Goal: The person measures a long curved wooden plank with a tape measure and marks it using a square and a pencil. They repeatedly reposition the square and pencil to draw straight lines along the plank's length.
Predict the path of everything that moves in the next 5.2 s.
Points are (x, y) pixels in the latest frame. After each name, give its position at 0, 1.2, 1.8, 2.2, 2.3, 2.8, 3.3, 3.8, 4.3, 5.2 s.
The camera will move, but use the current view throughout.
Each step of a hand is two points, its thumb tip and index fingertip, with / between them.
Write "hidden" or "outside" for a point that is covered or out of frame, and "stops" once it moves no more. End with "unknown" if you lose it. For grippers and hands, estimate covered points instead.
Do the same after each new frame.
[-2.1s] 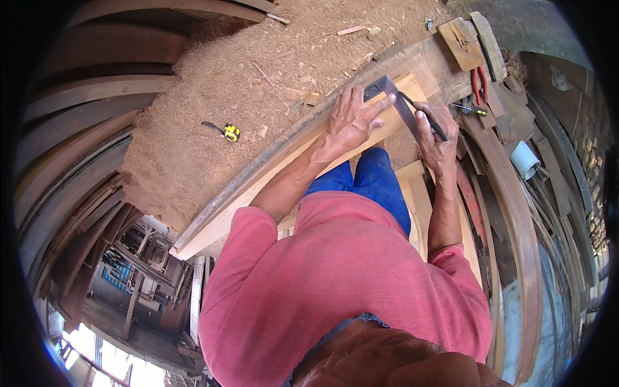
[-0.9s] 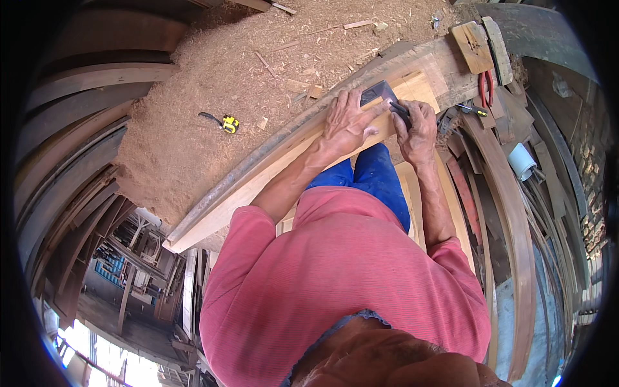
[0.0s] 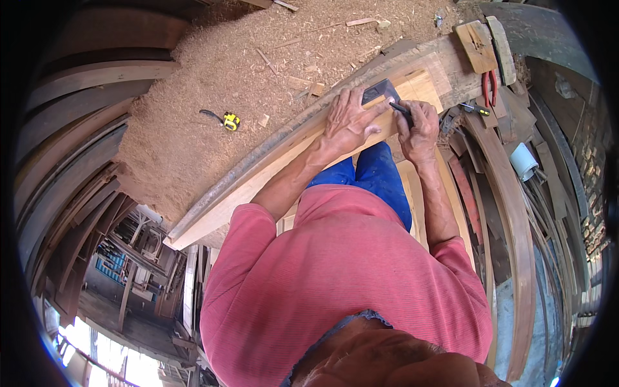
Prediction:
metal try square: (391, 92) (394, 98) (363, 119) (353, 122) (356, 117) (360, 111) (361, 111) (360, 111) (364, 119) (360, 119)
black pencil: (403, 111) (443, 135) (367, 128) (348, 136) (347, 136) (349, 135) (348, 133) (347, 134) (379, 137) (366, 144)
left hand: (375, 131)/(387, 108) (373, 130)/(389, 105) (339, 152)/(348, 129) (329, 158)/(337, 135) stops
right hand: (400, 112)/(403, 102) (433, 129)/(433, 131) (365, 135)/(368, 124) (348, 142)/(348, 130) (347, 142)/(347, 130) (348, 139)/(349, 129) (348, 138)/(348, 129) (348, 140)/(349, 128) (363, 135)/(365, 127) (363, 147)/(367, 147)

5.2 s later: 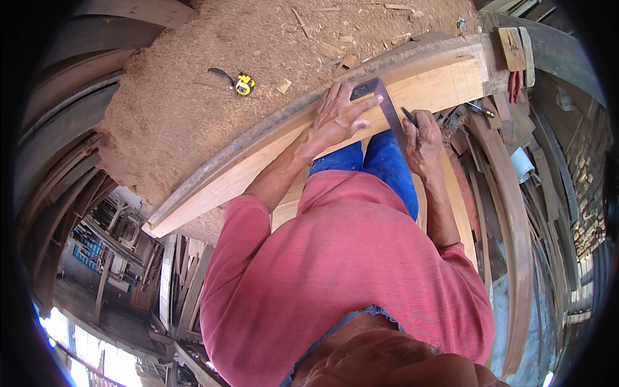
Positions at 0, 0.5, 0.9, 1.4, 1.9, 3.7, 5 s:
metal try square: (386, 100) (381, 93) (383, 92) (383, 92) (383, 99) (451, 149) (434, 52)
black pencil: (410, 117) (384, 107) (384, 106) (385, 103) (406, 111) (473, 100) (472, 109)
long pale wooden plank: (259, 164) (259, 164) (259, 164) (259, 164) (259, 164) (278, 143) (282, 140)
left hand: (367, 127)/(382, 101) (362, 128)/(375, 106) (363, 128)/(378, 105) (363, 128)/(379, 105) (363, 127)/(380, 103) (291, 164)/(294, 127) (459, 124)/(478, 90)
right hand: (407, 119)/(410, 120) (383, 110)/(386, 99) (385, 109)/(387, 99) (386, 108)/(387, 98) (400, 109)/(400, 100) (461, 84)/(458, 89) (459, 106)/(455, 102)

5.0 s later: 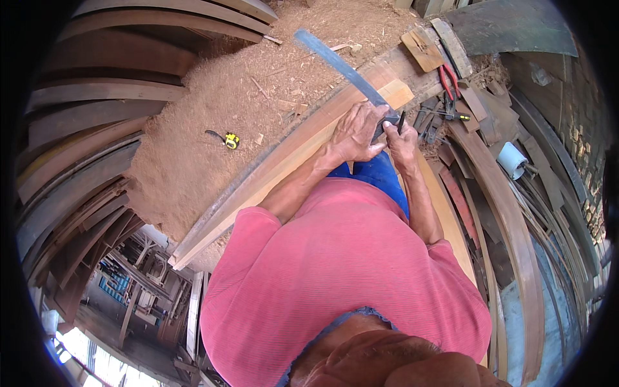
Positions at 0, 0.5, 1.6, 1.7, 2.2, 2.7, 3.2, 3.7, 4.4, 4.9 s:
metal try square: (360, 83) (372, 81) (371, 82) (372, 83) (413, 69) (404, 52) (378, 47) stops
black pencil: (400, 123) (434, 118) (418, 121) (424, 129) (445, 106) (443, 75) (369, 86) (291, 145) (262, 164) (253, 181)
long pale wooden plank: (269, 174) (269, 174) (269, 174) (269, 174) (269, 174) (269, 174) (269, 174) (234, 193) (231, 201) (226, 207)
left hand: (382, 141)/(386, 106) (383, 134)/(395, 113) (383, 136)/(397, 115) (383, 135)/(397, 115) (380, 125)/(374, 96) (375, 114)/(374, 98) (359, 115)/(354, 100) (261, 182)/(246, 177) (260, 185)/(239, 180) (210, 222)/(216, 231)
right hand: (385, 125)/(383, 122) (432, 109)/(426, 106) (414, 118)/(411, 109) (420, 126)/(418, 121) (434, 100)/(429, 100) (438, 77)/(440, 64) (360, 94)/(366, 80) (299, 157)/(291, 138) (273, 179)/(268, 157) (261, 193)/(252, 176)

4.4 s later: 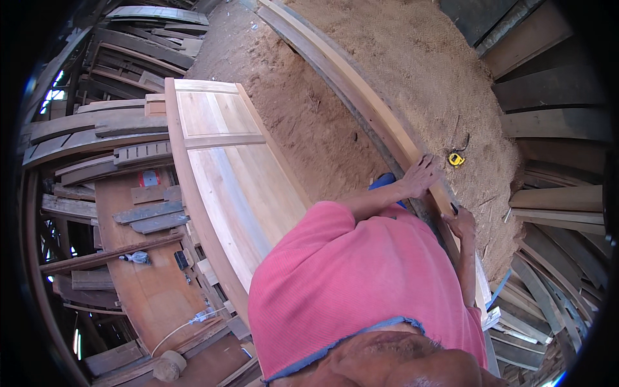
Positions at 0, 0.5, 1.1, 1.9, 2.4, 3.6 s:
black pencil: (454, 208) (439, 191) (423, 177) (412, 207) (410, 210) (415, 196)
long pale wooden plank: (387, 126) (370, 109) (365, 111) (349, 137) (350, 134) (375, 147)
left hand: (426, 190)/(440, 172) (364, 88)/(339, 85) (350, 74)/(340, 74) (334, 110)/(330, 105) (341, 109)/(337, 103) (354, 82)/(343, 61)
right hand: (442, 217)/(455, 212) (425, 195)/(439, 188) (410, 181)/(423, 174) (410, 211)/(413, 203) (399, 209)/(412, 206) (410, 199)/(417, 192)

